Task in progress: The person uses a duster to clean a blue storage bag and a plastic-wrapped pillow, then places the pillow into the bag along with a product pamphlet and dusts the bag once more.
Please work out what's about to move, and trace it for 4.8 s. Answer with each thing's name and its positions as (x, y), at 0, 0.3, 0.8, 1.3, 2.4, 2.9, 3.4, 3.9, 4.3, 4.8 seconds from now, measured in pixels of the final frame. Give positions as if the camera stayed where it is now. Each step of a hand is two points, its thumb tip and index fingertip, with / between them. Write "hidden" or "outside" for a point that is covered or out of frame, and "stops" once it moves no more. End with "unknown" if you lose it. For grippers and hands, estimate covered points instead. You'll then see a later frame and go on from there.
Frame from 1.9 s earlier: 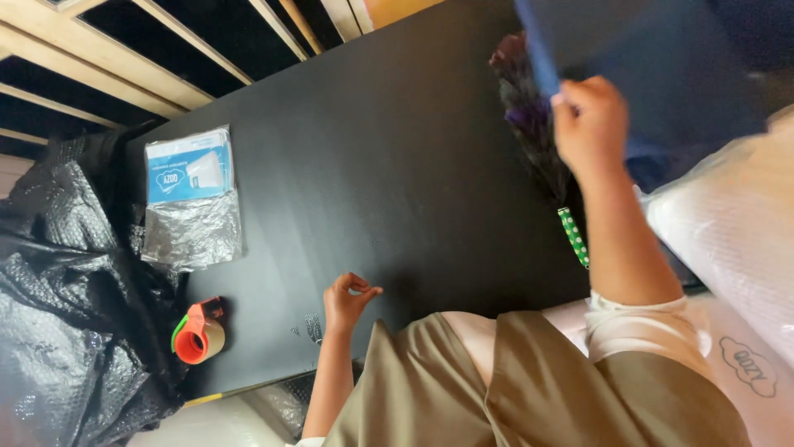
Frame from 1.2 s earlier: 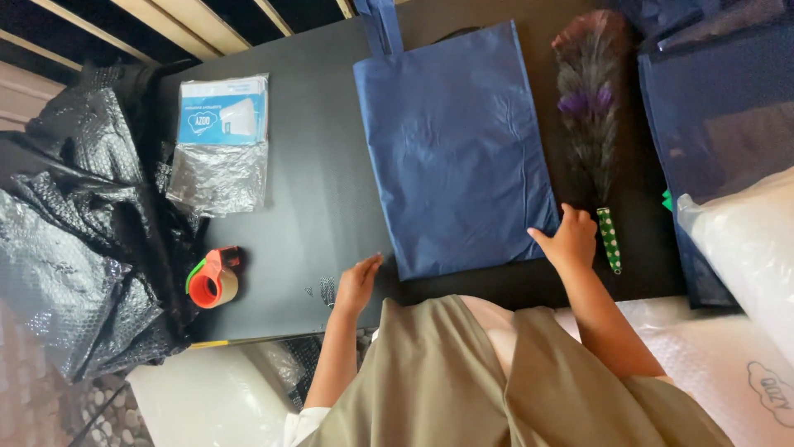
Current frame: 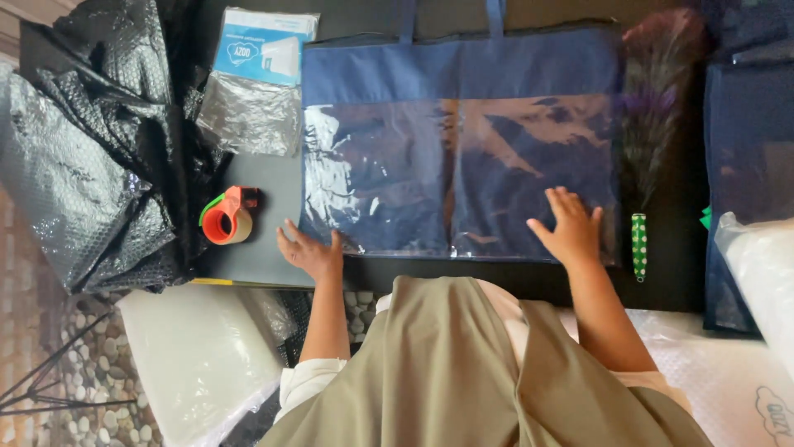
feather duster with green handle: (649, 134) (649, 134) (413, 128) (409, 78) (432, 81) (533, 93) (499, 112) (479, 163) (484, 215) (630, 144)
left hand: (332, 232)/(285, 220) (346, 226)/(316, 209) (347, 222)/(312, 209) (347, 223)/(312, 210) (347, 224)/(311, 210) (367, 216)/(340, 192) (370, 220)/(351, 192) stops
right hand: (532, 222)/(547, 190) (633, 231)/(666, 232) (505, 213)/(504, 183) (479, 146)/(476, 129) (494, 150)/(492, 140) (583, 171)/(583, 156) (574, 175)/(572, 162) (562, 201)/(558, 186) (578, 238)/(564, 226) (651, 243)/(647, 229)

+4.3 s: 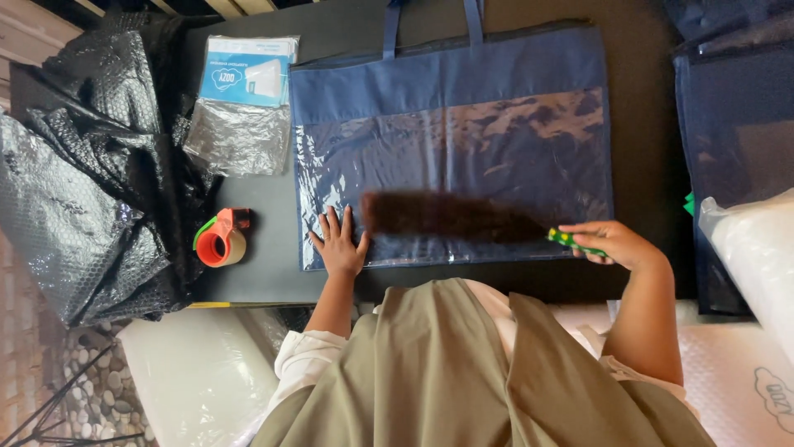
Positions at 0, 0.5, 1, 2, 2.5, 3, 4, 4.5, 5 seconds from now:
blue storage bag: (449, 149) (449, 149) (449, 149) (449, 159) (436, 239) (468, 133) (439, 133) stops
feather duster with green handle: (478, 221) (619, 146) (650, 155) (561, 143) (561, 143) (561, 143) (561, 143) (561, 143) (523, 94)
left hand: (366, 231)/(347, 207) (367, 230)/(348, 207) (367, 231)/(348, 207) (326, 236)/(315, 235) (199, 239)/(225, 212) (201, 140)/(236, 126) (285, 199)/(273, 211) (316, 216)/(287, 211) (350, 229)/(317, 209)
right hand: (576, 236)/(561, 226) (648, 236)/(644, 222) (643, 224)/(645, 214) (592, 237)/(600, 246) unknown

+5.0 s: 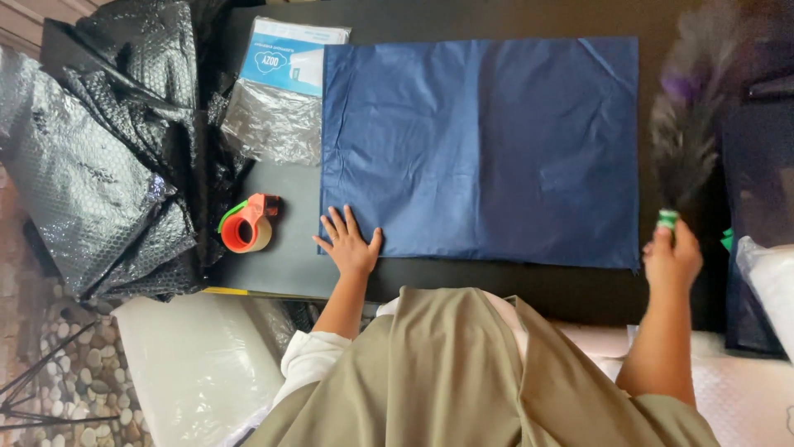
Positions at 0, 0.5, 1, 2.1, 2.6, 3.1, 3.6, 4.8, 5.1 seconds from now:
feather duster with green handle: (682, 124) (423, 138) (409, 180) (491, 194) (485, 230) (477, 195) (545, 135) (648, 170) (550, 223)
left hand: (379, 230)/(347, 207) (386, 235)/(370, 204) (386, 235)/(369, 208) (383, 235)/(367, 205) stops
right hand: (659, 231)/(666, 221) (514, 171)/(507, 159) (504, 191)/(497, 181) (569, 216)/(564, 209) (559, 227)/(552, 220) (552, 220)/(545, 212) (590, 209)/(582, 203) (637, 250)/(632, 240) (608, 272)/(600, 264)

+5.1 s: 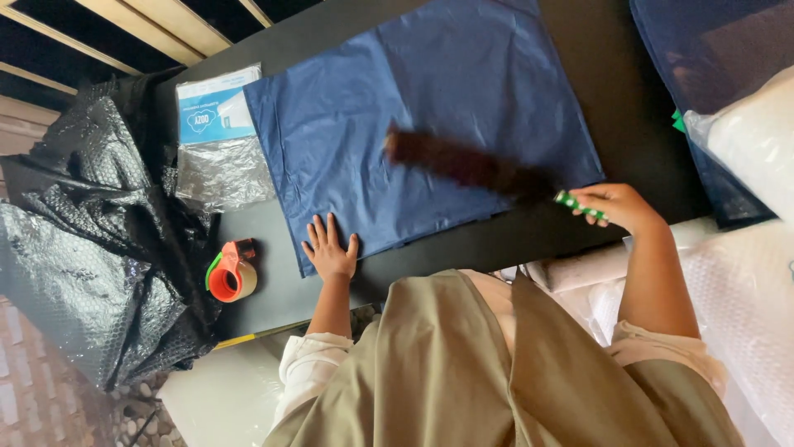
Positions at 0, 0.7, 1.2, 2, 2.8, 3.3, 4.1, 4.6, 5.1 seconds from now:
blue storage bag: (419, 132) (419, 132) (388, 143) (376, 149) (437, 121) (453, 116) (432, 148) stops
feather duster with green handle: (490, 171) (643, 102) (643, 116) (643, 116) (643, 116) (643, 116) hidden hidden hidden
plastic-wrapped white pillow: (223, 400) (223, 400) (223, 400) (223, 400) (223, 400) (223, 400) (223, 400) (223, 400) (224, 444)
left hand: (355, 235)/(329, 214) (356, 234)/(330, 214) (455, 220)/(425, 171) (446, 175)/(454, 182) (313, 246)/(316, 244) (336, 255)/(328, 256) (318, 319)/(318, 306) outside outside
right hand: (580, 197)/(572, 192) (632, 190)/(652, 171) (478, 164)/(481, 154) (443, 212)/(463, 196) (438, 216)/(414, 205) (493, 217)/(491, 174) (404, 241)/(400, 226) (266, 404)/(262, 399) (253, 414)/(248, 407)

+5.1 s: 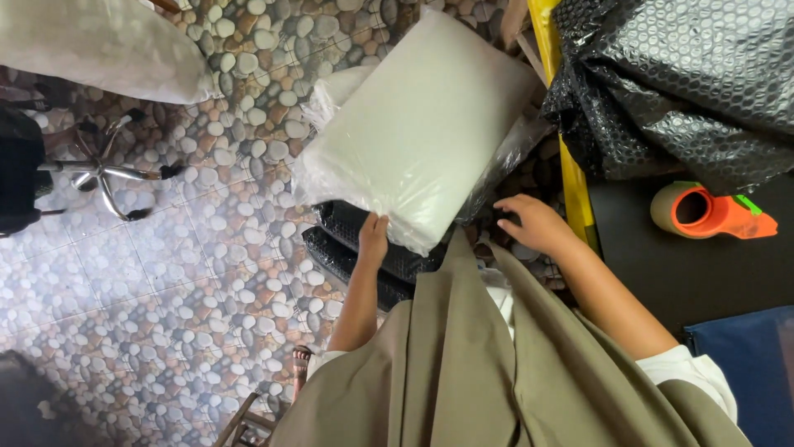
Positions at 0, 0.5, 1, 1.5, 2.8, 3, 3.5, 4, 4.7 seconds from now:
plastic-wrapped white pillow: (416, 134) (380, 175) (463, 208) outside outside stops
left hand: (384, 217)/(381, 221) (362, 199)/(354, 224) (346, 427)/(310, 362) (693, 370)/(726, 356) (755, 362)/(777, 301) (751, 362)/(772, 300) (754, 369)/(775, 303) (755, 363)/(783, 300) outside
right hand: (500, 225)/(497, 205) (447, 218)/(478, 160) outside outside outside outside outside outside outside

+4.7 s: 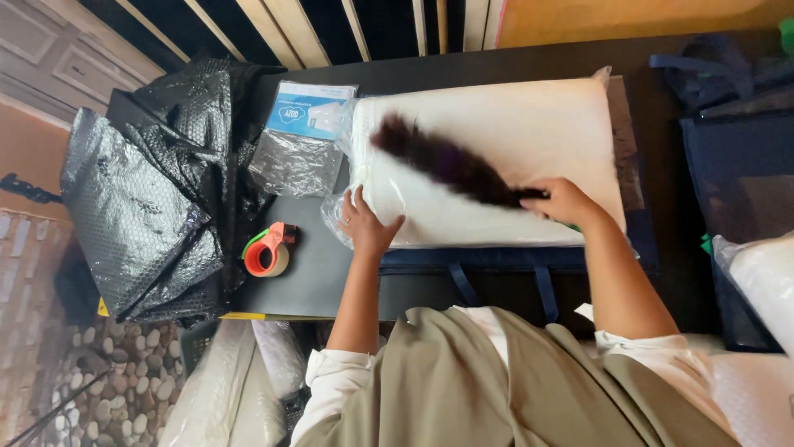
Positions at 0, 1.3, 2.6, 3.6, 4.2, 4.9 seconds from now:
feather duster with green handle: (471, 174) (575, 134) (603, 164) (703, 156) stops
plastic-wrapped white pillow: (486, 165) (486, 165) (486, 165) (485, 163) (505, 194) (487, 154)
left hand: (402, 221)/(360, 187) (426, 216)/(399, 186) (424, 215)/(397, 186) (374, 217)/(341, 213) (306, 239)/(319, 226) (376, 217)/(351, 208)
right hand: (525, 205)/(525, 193) (586, 182)/(591, 182) (583, 244)/(591, 241) (642, 253)/(676, 242) (693, 235)/(682, 241) (605, 202)/(629, 203)

